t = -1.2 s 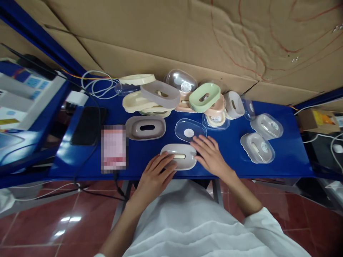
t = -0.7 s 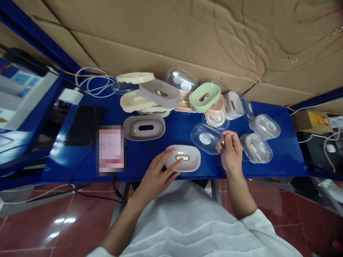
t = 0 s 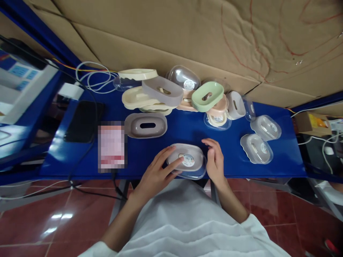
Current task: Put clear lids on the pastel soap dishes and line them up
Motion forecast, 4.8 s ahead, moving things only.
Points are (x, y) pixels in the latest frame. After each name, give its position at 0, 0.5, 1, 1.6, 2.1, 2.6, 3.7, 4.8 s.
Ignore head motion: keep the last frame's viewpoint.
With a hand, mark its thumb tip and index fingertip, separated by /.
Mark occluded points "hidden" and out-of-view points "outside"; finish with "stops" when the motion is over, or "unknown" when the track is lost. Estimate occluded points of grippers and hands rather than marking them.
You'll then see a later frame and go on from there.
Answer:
pale grey soap dish with cream base: (185, 158) (185, 157) (241, 149) (284, 158) stops
clear lid with round sticker: (188, 162) (185, 155) (242, 146) (285, 157) stops
grey slotted soap dish: (146, 126) (146, 126) (146, 126) (175, 141) (181, 147) (183, 147) (198, 149) (184, 155)
cream soap dish base: (138, 74) (138, 74) (138, 74) (138, 74) (138, 74) (130, 73) (185, 157) hidden
clear oval lid: (218, 122) (218, 122) (218, 122) (218, 122) (218, 122) (218, 122) (218, 122) (207, 141)
left hand: (178, 169)/(183, 160) (177, 168)/(180, 152) (168, 162)/(167, 146) (168, 155)/(173, 147) (172, 163)/(177, 157) (172, 161)/(176, 155) (187, 165)/(192, 151) (176, 169)/(181, 160)
right hand: (210, 151)/(201, 143) (189, 171)/(180, 164) (220, 163)/(234, 149) (285, 158)/(298, 148) (168, 111)/(165, 94) (116, 49)/(141, 71) (198, 165)/(198, 154) (210, 153)/(210, 139)

